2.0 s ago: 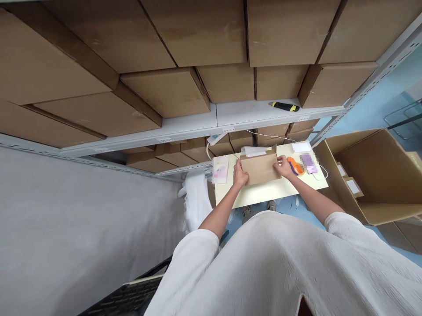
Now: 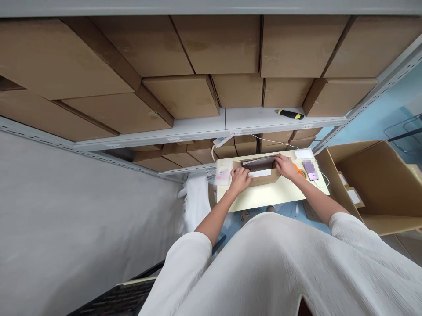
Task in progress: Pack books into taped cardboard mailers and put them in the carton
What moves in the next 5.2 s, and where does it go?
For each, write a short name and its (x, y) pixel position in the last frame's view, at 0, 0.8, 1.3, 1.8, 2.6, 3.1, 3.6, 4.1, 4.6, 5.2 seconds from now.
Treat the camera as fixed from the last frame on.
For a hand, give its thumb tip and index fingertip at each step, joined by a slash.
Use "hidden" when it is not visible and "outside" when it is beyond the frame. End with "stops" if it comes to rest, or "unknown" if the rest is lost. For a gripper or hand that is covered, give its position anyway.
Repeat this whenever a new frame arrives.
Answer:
thin pink and white booklet: (223, 176) (223, 176) (222, 172) (225, 177) (223, 164) (256, 160) (261, 174) (261, 174) (261, 174) hidden
left hand: (250, 176)/(250, 174) (250, 192)/(252, 180) (225, 172)/(224, 168) (222, 177)/(216, 175) (219, 172)/(217, 171) (243, 167)/(245, 166) (247, 167)/(250, 163) (247, 179)/(239, 166) (250, 183)/(246, 167) (248, 176)/(251, 159)
right hand: (276, 163)/(271, 158) (265, 179)/(263, 159) (266, 180)/(264, 160) (266, 180)/(265, 161) (271, 182)/(265, 161) (273, 182)/(269, 165) (278, 169)/(278, 156) (282, 161)/(278, 159) (277, 163)/(277, 157) (273, 155)/(276, 144)

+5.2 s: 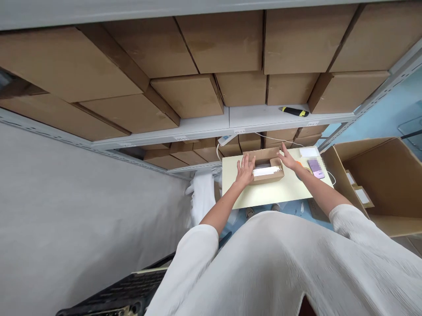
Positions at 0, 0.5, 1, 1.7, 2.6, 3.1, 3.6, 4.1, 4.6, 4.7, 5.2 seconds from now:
orange and blue tape dispenser: (299, 166) (299, 166) (299, 169) (297, 158) (275, 157) (278, 158) (275, 160) (272, 161) (264, 162) stops
left hand: (252, 174)/(255, 157) (254, 178)/(259, 168) (256, 176)/(258, 167) (255, 176)/(258, 168) (255, 176)/(258, 168) (266, 157)/(262, 154) (264, 161)/(258, 156) (246, 164)/(239, 159) (240, 169)/(234, 164) (240, 170)/(233, 165) (247, 171)/(243, 167)
right hand: (277, 153)/(280, 142) (284, 167)/(281, 166) (300, 177)/(301, 173) (304, 158)/(302, 158) (277, 167)/(281, 159) (281, 168)/(284, 161) (280, 168)/(282, 161) (279, 168)/(279, 162) (274, 168)/(273, 162) stops

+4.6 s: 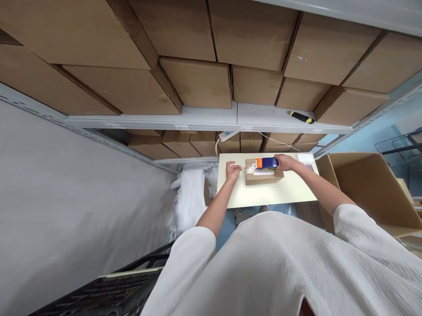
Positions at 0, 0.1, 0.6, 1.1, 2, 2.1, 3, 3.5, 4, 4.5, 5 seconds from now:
orange and blue tape dispenser: (266, 163) (265, 163) (263, 163) (264, 165) (293, 165) (299, 165) (289, 169) (289, 139) (272, 115) stops
left hand: (241, 168)/(234, 162) (240, 169)/(233, 163) (246, 170)/(242, 167) (245, 171)/(248, 164) (250, 174)/(251, 161) (250, 174)/(251, 161) (254, 176)/(252, 162) (254, 176)/(254, 163) (254, 177)/(254, 165) (253, 176)/(255, 168) (253, 177)/(257, 169)
right hand: (275, 170)/(275, 164) (274, 170)/(273, 164) (272, 170)/(272, 163) (272, 171)/(271, 164) (304, 171)/(300, 166) (308, 171)/(305, 166) (292, 176)/(291, 168) (296, 145)/(295, 142) (276, 122)/(276, 112) (272, 166)/(268, 163) (268, 181)/(266, 172)

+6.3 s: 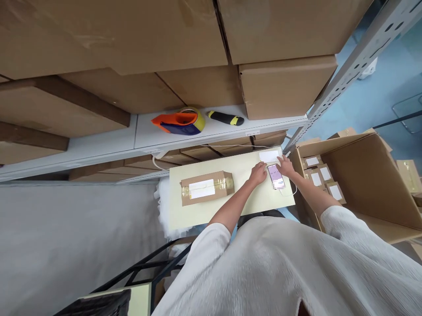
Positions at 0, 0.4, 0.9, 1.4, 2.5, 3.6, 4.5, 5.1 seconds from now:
white shipping label: (270, 155) (270, 155) (273, 154) (272, 154) (238, 166) (200, 189) stops
left hand: (265, 172)/(268, 165) (271, 166)/(274, 160) (272, 158)/(273, 152) (266, 159)/(269, 154) (232, 166)/(231, 158) (188, 194)/(185, 191) (191, 200)/(199, 190) (198, 200)/(193, 185)
right hand: (275, 164)/(276, 156) (277, 161)/(275, 156) (274, 155)/(275, 153) (276, 156)/(272, 156) (250, 172)/(250, 160) (209, 189)/(211, 178) (209, 195)/(208, 185) (206, 199)/(211, 181)

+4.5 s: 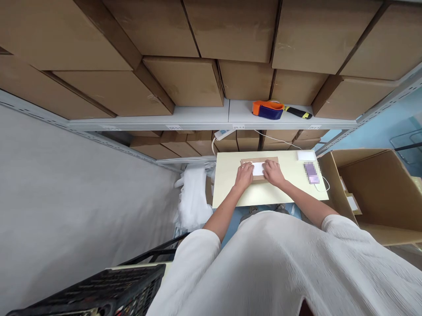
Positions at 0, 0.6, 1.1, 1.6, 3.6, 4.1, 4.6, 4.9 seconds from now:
small cardboard mailer box: (260, 169) (260, 169) (265, 165) (316, 160) (331, 180) (320, 173) (314, 171) (320, 168)
white shipping label: (258, 169) (258, 167) (265, 165) (316, 160) (332, 179) (321, 173) (315, 170) (321, 167)
left hand: (251, 172)/(255, 167) (254, 175)/(249, 163) (262, 175)/(253, 160) (305, 167)/(304, 151) (330, 174)/(325, 168) (317, 171)/(311, 166) unknown
right hand: (264, 172)/(261, 164) (260, 176)/(263, 163) (273, 172)/(281, 161) (331, 168)/(338, 160) (341, 185)/(341, 183) (328, 174)/(328, 171) (323, 175)/(323, 173) (323, 178)/(324, 175)

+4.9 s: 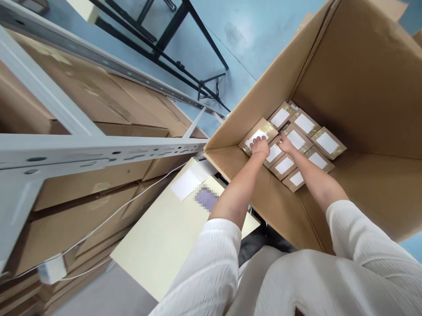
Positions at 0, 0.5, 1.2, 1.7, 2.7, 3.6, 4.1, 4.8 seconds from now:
left hand: (266, 148)/(266, 140) (264, 155)/(268, 145) (196, 225)/(204, 214) (190, 250)/(195, 240) (200, 263)/(202, 252) (202, 262)/(204, 252) (200, 271)/(200, 262) outside/(167, 310)
right hand: (274, 143)/(277, 132) (281, 154)/(281, 141) (238, 224)/(232, 209) (236, 220)/(236, 200) (220, 204)/(218, 183) (227, 209)/(225, 188) (221, 222)/(214, 202) (171, 312)/(160, 292)

